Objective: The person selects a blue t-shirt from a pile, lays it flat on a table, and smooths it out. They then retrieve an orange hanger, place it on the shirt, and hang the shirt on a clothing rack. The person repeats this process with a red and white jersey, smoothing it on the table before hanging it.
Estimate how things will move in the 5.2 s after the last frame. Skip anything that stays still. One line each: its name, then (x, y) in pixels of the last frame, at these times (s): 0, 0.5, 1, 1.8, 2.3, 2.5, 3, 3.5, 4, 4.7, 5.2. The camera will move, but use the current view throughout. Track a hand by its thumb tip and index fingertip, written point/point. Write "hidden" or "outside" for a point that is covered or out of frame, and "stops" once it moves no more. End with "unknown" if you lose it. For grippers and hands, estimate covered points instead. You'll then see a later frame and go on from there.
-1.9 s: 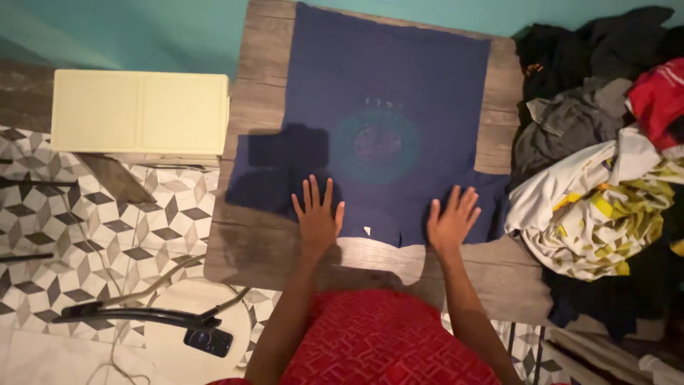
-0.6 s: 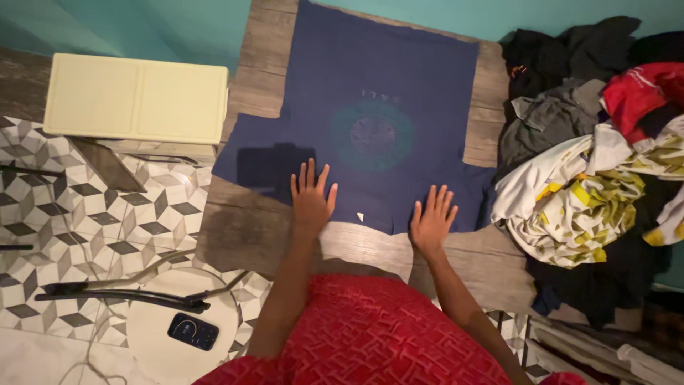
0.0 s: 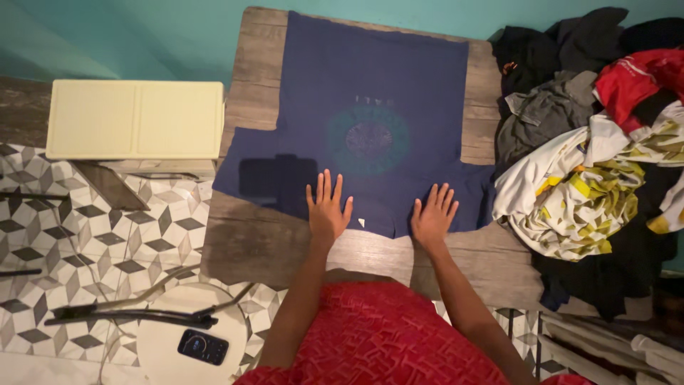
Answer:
left hand: (350, 199)/(339, 175) (350, 194)/(341, 172) (351, 192)/(341, 169) (448, 269)/(449, 246) outside/(536, 380) outside outside outside outside outside outside
right hand: (415, 200)/(433, 182) (411, 191)/(436, 178) (397, 218)/(410, 196) (455, 274)/(478, 259) outside outside outside outside outside outside outside

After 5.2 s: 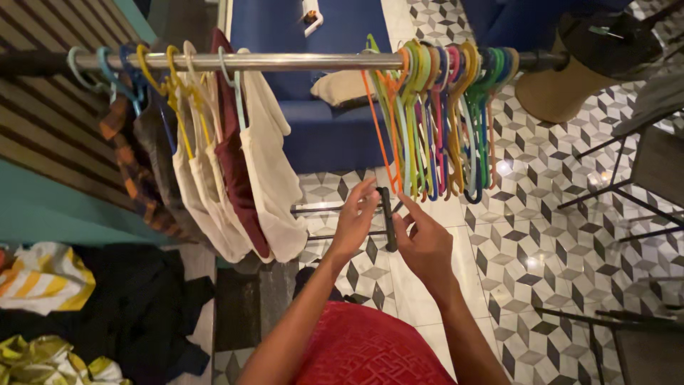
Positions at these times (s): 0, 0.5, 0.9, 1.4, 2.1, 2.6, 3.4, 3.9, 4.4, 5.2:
orange plastic hanger: (387, 123) (387, 123) (387, 131) (381, 134) (378, 127) (359, 138) (350, 169) (340, 200) (342, 191) (355, 244)
left hand: (376, 196)/(374, 180) (392, 185)/(388, 167) (395, 187)/(395, 182) (395, 189)/(390, 188) (396, 194)/(395, 192) (378, 212)/(378, 205) (358, 268)/(349, 245) (345, 259)/(321, 217) (344, 233)/(315, 201) (330, 328)/(303, 276)
right hand: (394, 217)/(400, 193) (391, 219)/(398, 194) (390, 216)/(399, 193) (398, 210)/(400, 193) (400, 213)/(397, 197) (383, 218)/(383, 200) (345, 226)/(341, 207) (338, 262)/(330, 250) (336, 263)/(333, 254) (341, 299)/(332, 256)

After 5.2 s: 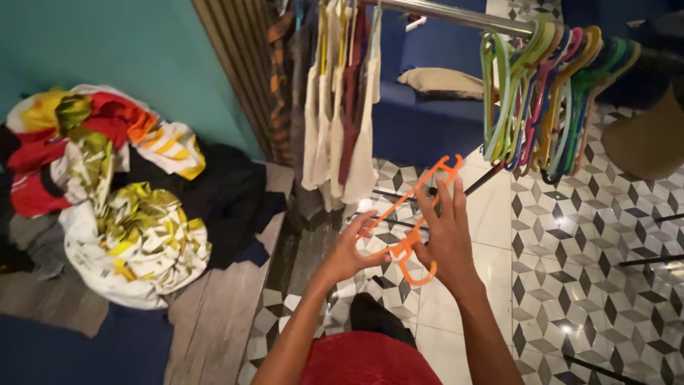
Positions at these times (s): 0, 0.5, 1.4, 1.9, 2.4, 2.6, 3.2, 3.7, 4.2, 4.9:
navy blue t-shirt: (85, 353) (85, 353) (85, 353) (85, 353) (85, 353) (85, 353) (85, 353) (85, 353) outside outside
orange plastic hanger: (406, 225) (334, 331) outside outside outside outside outside outside outside outside
left hand: (391, 261)/(377, 213) (321, 370)/(308, 311) outside outside outside outside outside outside outside outside
right hand: (411, 236)/(418, 191) (345, 330)/(341, 287) outside outside outside outside outside outside outside outside

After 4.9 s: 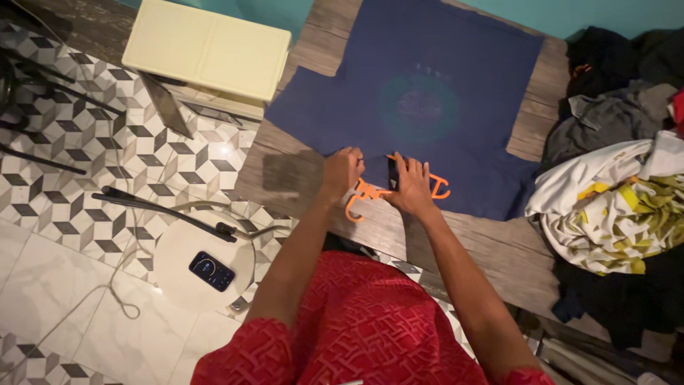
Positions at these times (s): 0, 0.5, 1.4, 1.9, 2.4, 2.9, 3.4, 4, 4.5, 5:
orange plastic hanger: (379, 189) (435, 180) (409, 178) (407, 184) (404, 179) (395, 185) (394, 193) (383, 194) stops
left hand: (362, 162)/(359, 158) (392, 187)/(393, 178) (395, 189)/(396, 185) (391, 193)/(390, 191) (394, 188)/(390, 185) (410, 207)/(411, 200) (384, 204)/(390, 194) (377, 168)/(375, 142) (358, 170)/(355, 145) (372, 149)/(370, 123)
right hand: (380, 198)/(398, 152) (390, 183)/(402, 149) (424, 202)/(430, 205) (441, 200)/(440, 205) (442, 200)/(443, 204) (427, 201)/(429, 207) (414, 208)/(416, 206) (430, 197)/(443, 176) (433, 204)/(444, 185) (433, 165)/(449, 145)

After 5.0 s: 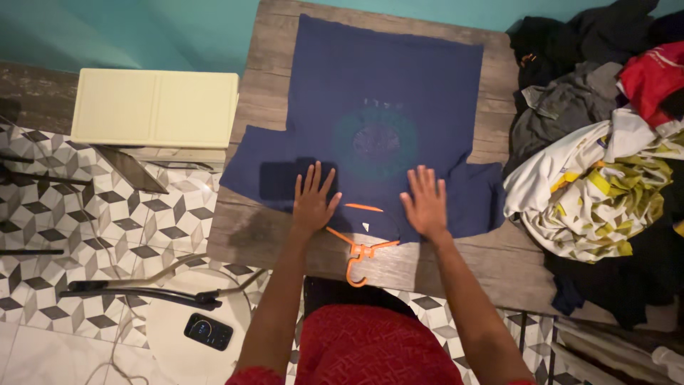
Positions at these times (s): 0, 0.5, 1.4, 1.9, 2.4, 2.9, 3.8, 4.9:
navy blue t-shirt: (377, 135) (377, 135) (377, 135) (377, 135) (377, 135) (377, 135) (377, 135) (380, 149)
orange plastic hanger: (361, 235) (361, 235) (361, 235) (361, 235) (361, 235) (361, 235) (362, 237) (412, 250)
left hand: (340, 194)/(332, 169) (339, 193)/(333, 168) (338, 193)/(332, 168) (337, 192)/(331, 167) (325, 191)/(316, 171) (260, 177)/(236, 165) (342, 249)/(351, 231) (399, 268)/(395, 258)
right hand: (405, 194)/(415, 171) (446, 198)/(470, 178) (453, 194)/(471, 174) (467, 186)/(486, 170) (382, 194)/(401, 175) (344, 213)/(347, 189) (388, 228)/(391, 210) (467, 260)/(471, 255)

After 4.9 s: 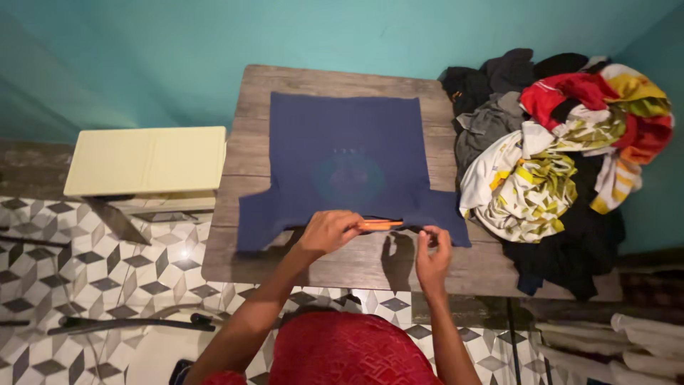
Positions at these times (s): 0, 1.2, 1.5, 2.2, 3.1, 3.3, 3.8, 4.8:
navy blue t-shirt: (348, 171) (358, 211) (373, 207) (403, 171) (367, 157) (358, 164) (341, 144) (386, 147)
orange plastic hanger: (374, 225) (426, 196) (455, 185) (438, 96) (388, 124) (370, 133) (361, 126) (392, 109)
left hand: (363, 230)/(360, 224) (393, 229)/(412, 218) (406, 249)/(426, 222) (324, 227)/(331, 206) (364, 267)/(371, 260) (408, 279)/(421, 271) (382, 257)/(398, 229) (347, 232)/(337, 230)
right hand: (419, 235)/(422, 232) (399, 256)/(412, 236) (431, 226)/(439, 230) (470, 80)/(467, 95) (465, 62)/(462, 96) (418, 65)/(415, 91) (417, 48)/(430, 92) (444, 57)/(447, 85)

